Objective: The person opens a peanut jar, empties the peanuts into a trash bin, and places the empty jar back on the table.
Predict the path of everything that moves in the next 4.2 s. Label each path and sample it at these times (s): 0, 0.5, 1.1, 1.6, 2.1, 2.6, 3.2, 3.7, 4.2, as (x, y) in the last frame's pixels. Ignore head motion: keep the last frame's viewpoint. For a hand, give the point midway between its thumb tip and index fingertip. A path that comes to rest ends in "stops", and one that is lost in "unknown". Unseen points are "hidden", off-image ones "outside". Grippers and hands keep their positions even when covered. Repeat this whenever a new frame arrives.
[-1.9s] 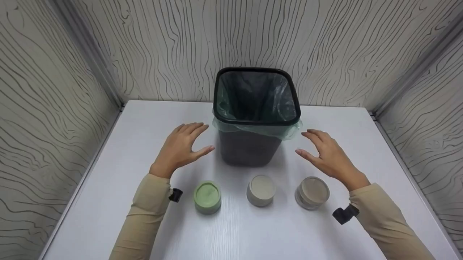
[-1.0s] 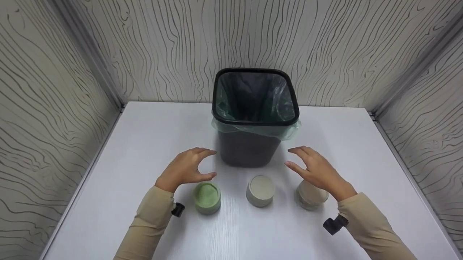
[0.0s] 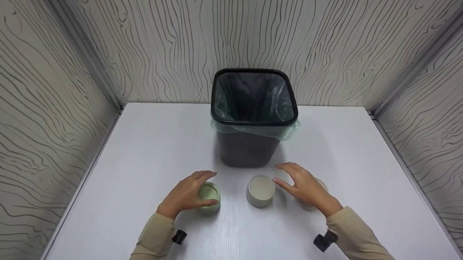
clear peanut jar: (208, 207) (208, 207) (209, 204) (208, 202) (207, 201) (206, 199) (207, 195) (209, 192) (213, 190)
green jar lid: (208, 196) (208, 196) (208, 197) (207, 195) (205, 192) (206, 190) (206, 187) (207, 184) (211, 182)
left hand: (222, 194) (220, 201) (218, 203) (217, 200) (215, 197) (214, 196) (214, 192) (216, 189) (220, 187)
right hand: (281, 180) (272, 186) (261, 189) (256, 189) (252, 192) (248, 194) (245, 195) (243, 196) (239, 196)

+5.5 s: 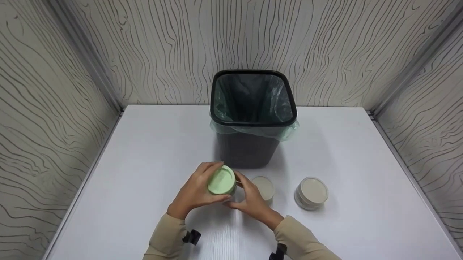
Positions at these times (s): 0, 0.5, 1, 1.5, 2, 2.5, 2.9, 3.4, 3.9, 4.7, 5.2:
clear peanut jar: (225, 188) (229, 189) (232, 188) stops
green jar lid: (221, 180) (226, 183) (229, 182) (231, 176) (230, 177) (229, 177) (230, 177) (230, 178) (229, 178) stops

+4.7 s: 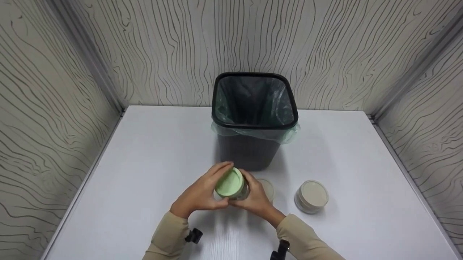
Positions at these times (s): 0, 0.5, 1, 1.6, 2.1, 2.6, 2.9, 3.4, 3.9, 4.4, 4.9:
green jar lid: (229, 183) (228, 183) (227, 184) (225, 182) (219, 179) (215, 177) (210, 176) (204, 176) (200, 175) (196, 175) (194, 174)
left hand: (236, 187) (236, 188) (237, 188) (236, 186) (229, 184) (223, 181) (218, 180) (213, 179) (208, 179) (203, 179) (199, 179)

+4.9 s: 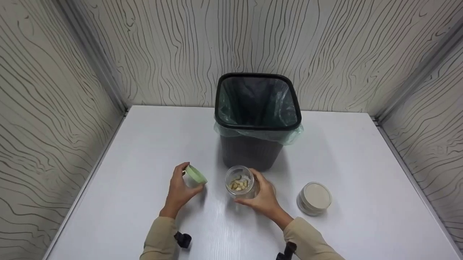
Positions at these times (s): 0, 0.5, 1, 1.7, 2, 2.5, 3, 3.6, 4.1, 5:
clear peanut jar: (242, 183) (241, 183) (241, 183) (242, 184) (243, 184) (243, 183) (247, 184) (249, 184) (249, 183) (251, 180)
left hand: (201, 179) (199, 179) (199, 180) (199, 184) (199, 184) (197, 186) (199, 182) (201, 180) (205, 176) (212, 165)
right hand: (247, 191) (246, 191) (246, 191) (248, 192) (248, 192) (249, 192) (253, 192) (254, 192) (255, 192) (256, 188)

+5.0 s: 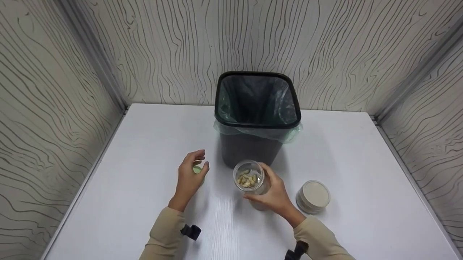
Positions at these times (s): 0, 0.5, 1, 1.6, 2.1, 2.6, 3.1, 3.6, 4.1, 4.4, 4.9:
clear peanut jar: (250, 178) (252, 177) (254, 175) (255, 175) (255, 174) (254, 175) (255, 174) (260, 167) (264, 163) (268, 152) (275, 140)
left hand: (212, 163) (217, 155) (221, 141) (222, 130) (223, 123) stops
right hand: (255, 186) (258, 185) (259, 183) (259, 182) (260, 181) (259, 182) (260, 181) (265, 174) (268, 170) (273, 159) (281, 148)

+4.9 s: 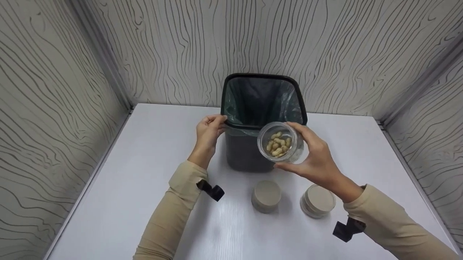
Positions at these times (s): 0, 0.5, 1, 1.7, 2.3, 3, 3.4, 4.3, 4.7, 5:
clear peanut jar: (281, 142) (282, 131) (285, 124) (290, 111) (288, 105) (289, 101) stops
right hand: (287, 151) (288, 140) (290, 132) (296, 118) (297, 112) (299, 107) (300, 105) (301, 99) stops

